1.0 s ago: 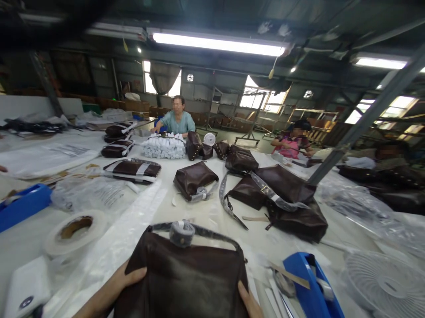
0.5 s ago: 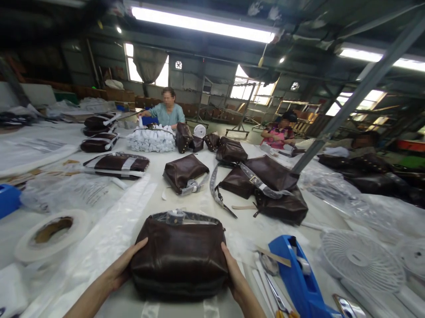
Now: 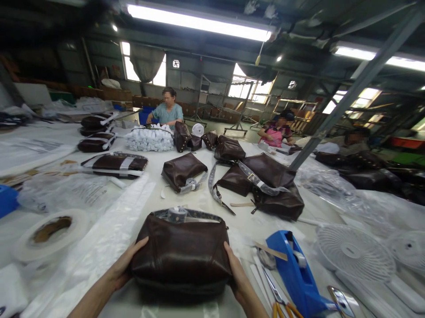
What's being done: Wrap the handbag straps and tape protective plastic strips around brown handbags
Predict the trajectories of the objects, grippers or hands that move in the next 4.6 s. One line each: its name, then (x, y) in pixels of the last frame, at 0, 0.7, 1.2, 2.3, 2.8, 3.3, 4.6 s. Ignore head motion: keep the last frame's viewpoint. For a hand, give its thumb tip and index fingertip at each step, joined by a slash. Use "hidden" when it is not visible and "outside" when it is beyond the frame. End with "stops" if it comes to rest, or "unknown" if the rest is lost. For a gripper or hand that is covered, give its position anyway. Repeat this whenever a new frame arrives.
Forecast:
dark brown leather handbag: (182, 251) (181, 254) (179, 250) (177, 252) (179, 256) (179, 252) (187, 243)
left hand: (151, 237)/(155, 236) (151, 239)/(157, 240) (149, 238)/(156, 243) (148, 241)/(156, 246) (141, 236)/(143, 233) (172, 276)/(174, 265) (150, 261)/(152, 260)

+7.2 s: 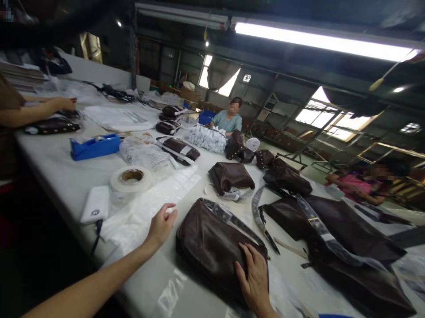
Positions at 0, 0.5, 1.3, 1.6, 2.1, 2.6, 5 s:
left hand: (183, 215)/(182, 213) (189, 246)/(184, 221) (198, 253)/(202, 223) (202, 287)/(224, 286) (204, 269)/(216, 273) (197, 272)/(210, 284) unknown
right hand: (238, 262)/(241, 245) (236, 264)/(238, 245) (236, 268)/(238, 250) (236, 272)/(239, 252) (232, 277)/(239, 254) (234, 279)/(240, 254) unknown

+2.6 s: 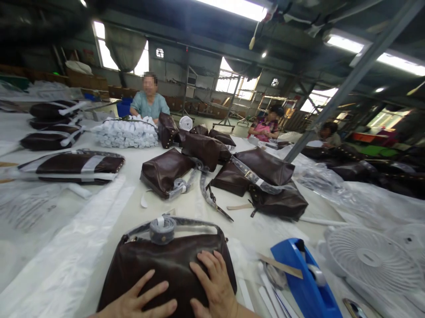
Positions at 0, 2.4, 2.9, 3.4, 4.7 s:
dark brown leather handbag: (169, 272) hidden hidden (162, 288) (167, 284)

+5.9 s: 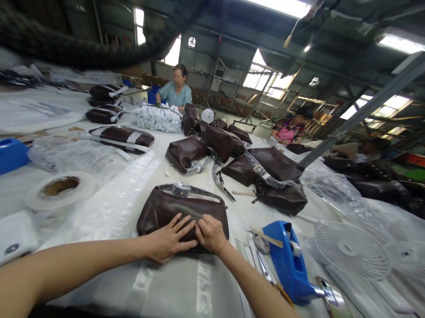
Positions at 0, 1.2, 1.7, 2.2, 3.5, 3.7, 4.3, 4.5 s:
clear plastic strip: (205, 287) hidden hidden (206, 190) (211, 224) (211, 227) (211, 227) (210, 218)
left hand: (174, 253)/(197, 242) (196, 235)/(202, 230) (197, 234)/(202, 230) (196, 244)/(204, 237) (191, 242)/(205, 235) (191, 241)/(211, 236) (203, 250)/(211, 242) (201, 248)/(210, 241)
right hand: (196, 224)/(198, 230) (206, 195)/(210, 195) (206, 195)/(208, 196) (210, 189)/(211, 185) (221, 246)/(210, 238) (221, 252)/(210, 246) (221, 236)/(217, 223) (216, 221)/(213, 209)

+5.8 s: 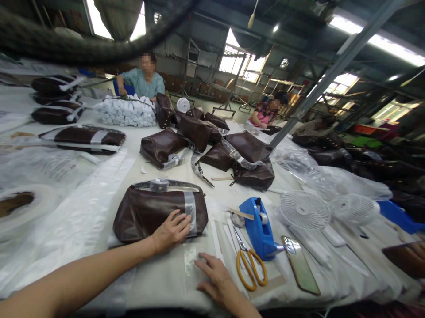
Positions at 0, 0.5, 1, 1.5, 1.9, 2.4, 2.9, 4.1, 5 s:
dark brown leather handbag: (161, 213) (161, 213) (161, 211) (161, 212) (162, 215) (162, 215) (162, 214) (162, 215) (156, 223)
left hand: (187, 233)/(191, 226) (186, 232)/(190, 226) (185, 233)/(191, 225) (185, 233)/(191, 225) (183, 238)/(188, 233) (184, 238)/(189, 235) (189, 243)/(192, 231) (187, 227)/(194, 223) (189, 251)/(196, 239)
right hand: (200, 277)/(195, 258) (197, 268)/(192, 258) (194, 264)/(188, 262) (197, 257)/(186, 252) (194, 283)/(178, 277) (196, 242)/(186, 243) (194, 223)/(190, 227) (195, 218)/(195, 223) (277, 226)/(272, 227)

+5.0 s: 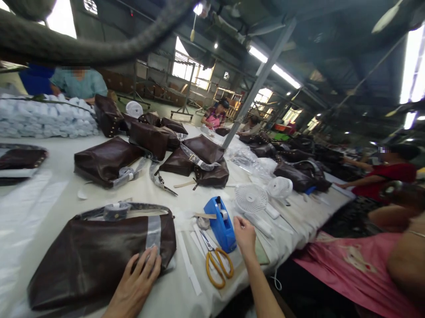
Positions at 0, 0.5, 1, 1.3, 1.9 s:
dark brown leather handbag: (105, 259) (103, 260) (104, 259) (107, 254) (112, 248)
piece of clear tape: (232, 216) (237, 229) (244, 250) (233, 243) (153, 229)
left hand: (153, 274)/(161, 258) (152, 275)/(161, 258) (152, 276)/(160, 258) (154, 272)/(160, 257) (156, 266)/(160, 253)
right hand: (232, 218)/(229, 219) (234, 229)/(234, 234) (243, 249)/(241, 254) (231, 245)/(230, 248) (156, 234)/(159, 234)

